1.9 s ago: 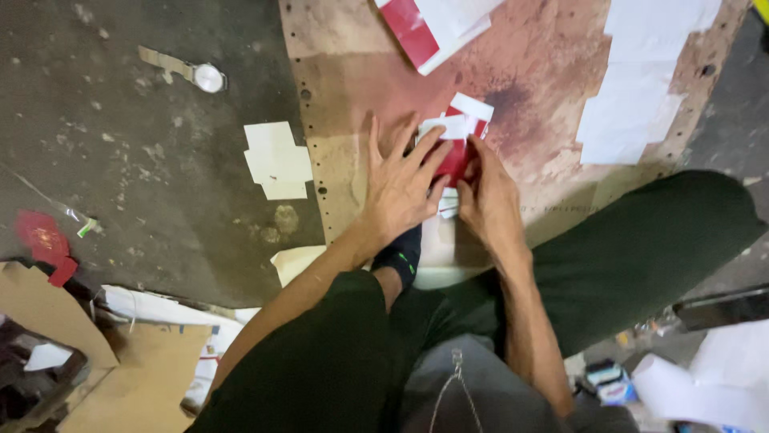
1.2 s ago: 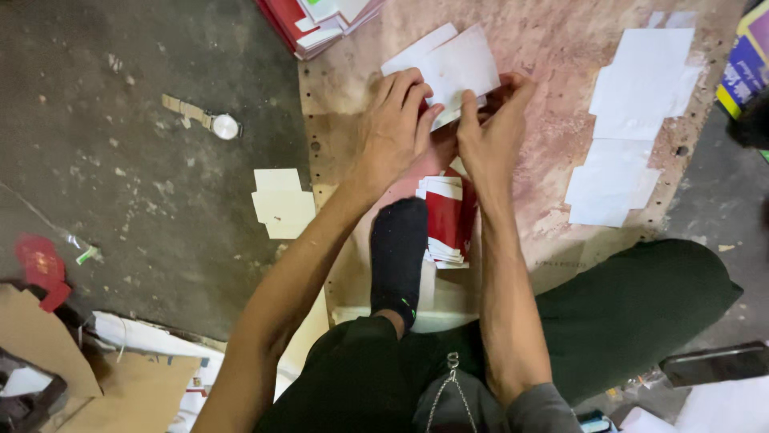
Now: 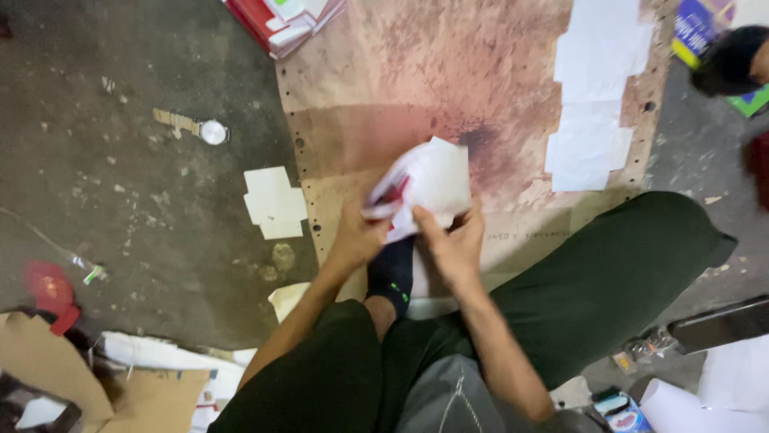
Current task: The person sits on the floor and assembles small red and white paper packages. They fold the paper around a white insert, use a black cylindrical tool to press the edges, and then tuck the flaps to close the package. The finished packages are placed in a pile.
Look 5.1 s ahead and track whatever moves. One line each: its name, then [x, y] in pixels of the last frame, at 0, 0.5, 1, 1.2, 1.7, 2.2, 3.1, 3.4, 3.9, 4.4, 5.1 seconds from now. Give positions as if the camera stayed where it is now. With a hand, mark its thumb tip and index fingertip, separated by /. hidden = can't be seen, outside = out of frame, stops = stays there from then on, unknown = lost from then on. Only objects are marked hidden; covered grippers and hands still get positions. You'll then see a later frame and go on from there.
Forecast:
bunch of white and red paper package blanks: [421, 186] [402, 189] [403, 183] [402, 173] [400, 180] [396, 172] [402, 183] [393, 174] [396, 170] [406, 178] [390, 168]
left hand: [394, 207]/[391, 182] [385, 221]/[391, 203] [387, 216]/[387, 197] [391, 200]/[389, 178] [384, 200]/[384, 189] [396, 232]/[387, 224] [392, 199]/[383, 167] [395, 236]/[388, 230] [379, 199]/[371, 183] [386, 194]/[382, 171] [396, 230]/[391, 214]
right hand: [427, 206]/[454, 185] [441, 238]/[442, 224] [437, 245]/[442, 230] [437, 220]/[441, 203] [431, 226]/[435, 210] [435, 227]/[437, 213] [435, 218]/[437, 205] [431, 224]/[433, 212] [430, 218]/[433, 212] [433, 229]/[438, 221] [429, 223]/[432, 207]

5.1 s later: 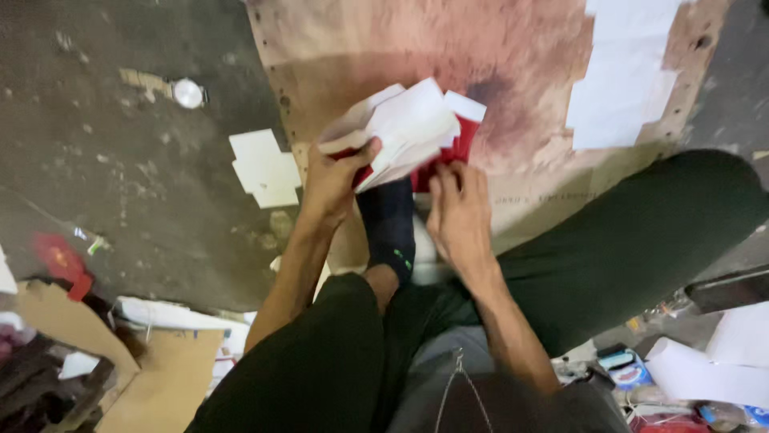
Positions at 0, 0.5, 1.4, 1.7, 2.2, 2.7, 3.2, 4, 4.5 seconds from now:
bunch of white and red paper package blanks: [394, 132] [389, 131] [380, 151] [388, 159] [376, 179] [420, 192] [421, 165] [405, 184] [416, 165]
single red and white paper package blank: hidden hidden [378, 74] [361, 90] [374, 78] hidden hidden hidden hidden
left hand: [403, 202]/[397, 184] [398, 207]/[394, 194] [364, 158]/[356, 143] [361, 161]/[354, 135] [354, 169]/[344, 147] [392, 169]/[378, 153] [395, 186]/[386, 168] [398, 162]/[381, 135] [393, 169]/[380, 151]
right hand: [438, 199]/[442, 180] [435, 198]/[442, 181] [436, 190]/[446, 171] [415, 83]/[415, 50] [399, 98]/[402, 74] [440, 203]/[440, 174] [433, 195]/[446, 165] [432, 186]/[437, 163] [430, 197]/[439, 174]

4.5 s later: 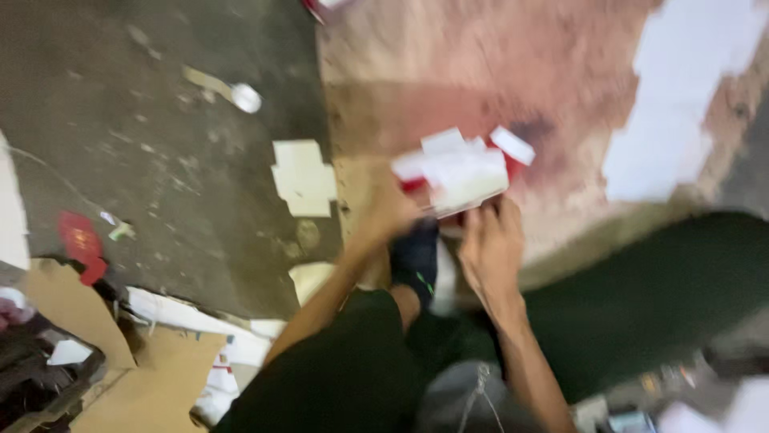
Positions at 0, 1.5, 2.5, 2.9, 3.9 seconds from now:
bunch of white and red paper package blanks: [451, 178] [379, 131] [452, 180] [425, 140] [445, 183]
left hand: [428, 179]/[418, 161] [406, 169]/[400, 158] [417, 162]/[407, 153] [425, 156]/[418, 160] [432, 177]/[417, 158]

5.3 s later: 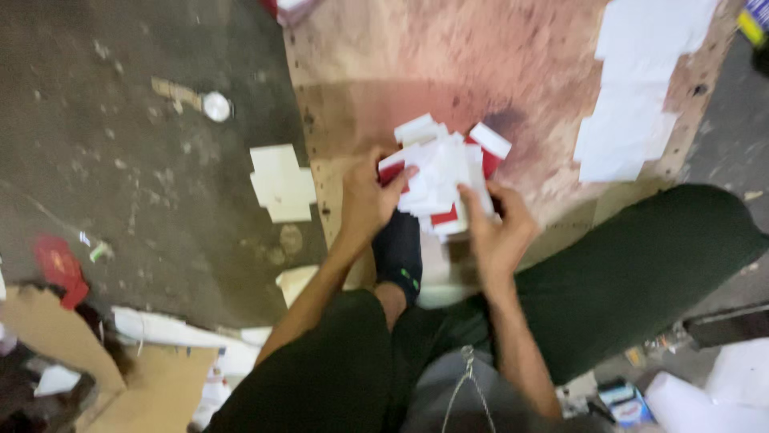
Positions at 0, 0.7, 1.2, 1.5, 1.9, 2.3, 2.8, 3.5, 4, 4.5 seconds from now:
stack of folded red and white paper packages: [471, 154] [471, 154] [471, 154] [471, 154] [471, 154] [471, 154] [471, 154] [471, 154] [468, 181] [420, 163]
bunch of white and red paper package blanks: [433, 180] [421, 172] [401, 150] [424, 157] [423, 177] [365, 150] [431, 180] hidden hidden hidden
left hand: [414, 170]/[399, 163] [407, 170]/[392, 156] [400, 160]/[399, 150] [428, 168]/[406, 164] [419, 184]/[414, 169] [397, 166]/[393, 157] [417, 185]/[406, 171] [432, 205]/[439, 170] [434, 203]/[423, 116] [437, 185]/[448, 121]
right hand: [464, 184]/[480, 177] [449, 197]/[463, 180] [435, 203]/[447, 185] [450, 193]/[465, 173] [437, 202]/[453, 191] [455, 201]/[451, 169] [456, 205]/[454, 186] [438, 156]/[437, 125] [458, 191]/[504, 169] [441, 196]/[469, 151]

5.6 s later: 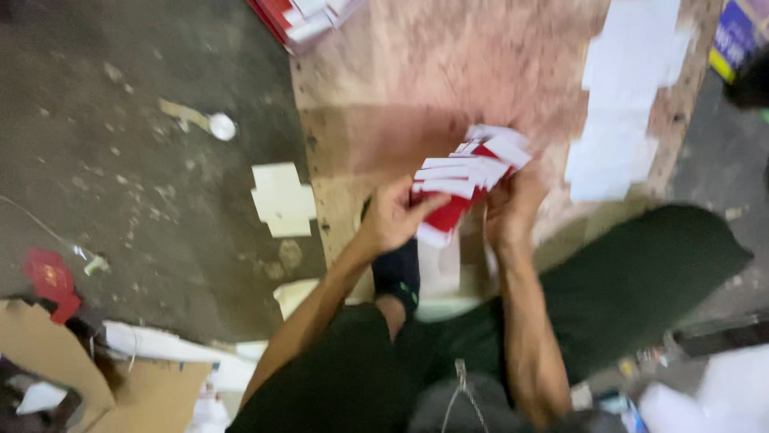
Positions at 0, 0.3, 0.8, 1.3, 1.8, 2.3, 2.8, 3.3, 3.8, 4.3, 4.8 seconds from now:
stack of folded red and white paper packages: [463, 180] [474, 181] [473, 201] [471, 177] [456, 178] [416, 170] [428, 190] [424, 184] [421, 175] [408, 195] [416, 192]
left hand: [443, 190]/[447, 166] [467, 219]/[453, 134] [460, 222]/[459, 140] [448, 188]/[450, 154] [423, 201]/[422, 160] [437, 202]/[381, 115] [415, 157]/[421, 137] [422, 187]/[406, 148] [413, 177]/[414, 160] [413, 198]/[411, 171] [413, 204]/[416, 179]
right hand: [519, 161]/[497, 144] [525, 206]/[502, 159] [520, 225]/[498, 149] [490, 195]/[516, 152] [500, 159]/[512, 133] [490, 196]/[514, 125] [420, 202]/[439, 153] [442, 193]/[481, 144] [428, 199]/[471, 152] [431, 195]/[440, 163] [446, 201]/[454, 159]

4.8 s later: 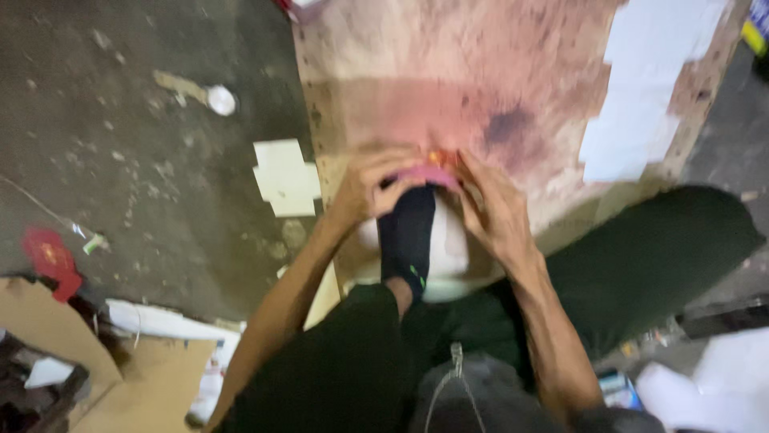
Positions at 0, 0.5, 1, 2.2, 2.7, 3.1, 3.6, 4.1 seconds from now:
stack of folded red and white paper packages: [427, 172] [430, 167] [431, 180] [431, 189] [458, 106] [457, 89] [551, 52] [596, 37]
left hand: [418, 188]/[421, 161] [423, 167]/[413, 142] [423, 180]/[432, 161] [426, 176]/[429, 149] [402, 144]/[424, 112] [424, 96]/[435, 64] [563, 46]/[562, 27] [549, 44]/[597, 21]
right hand: [452, 185]/[462, 140] [445, 172]/[491, 123] [442, 176]/[452, 149] [477, 157]/[481, 128] [497, 104]/[541, 51] [533, 98]/[585, 45] [521, 83]/[608, 22] [529, 77]/[622, 36]

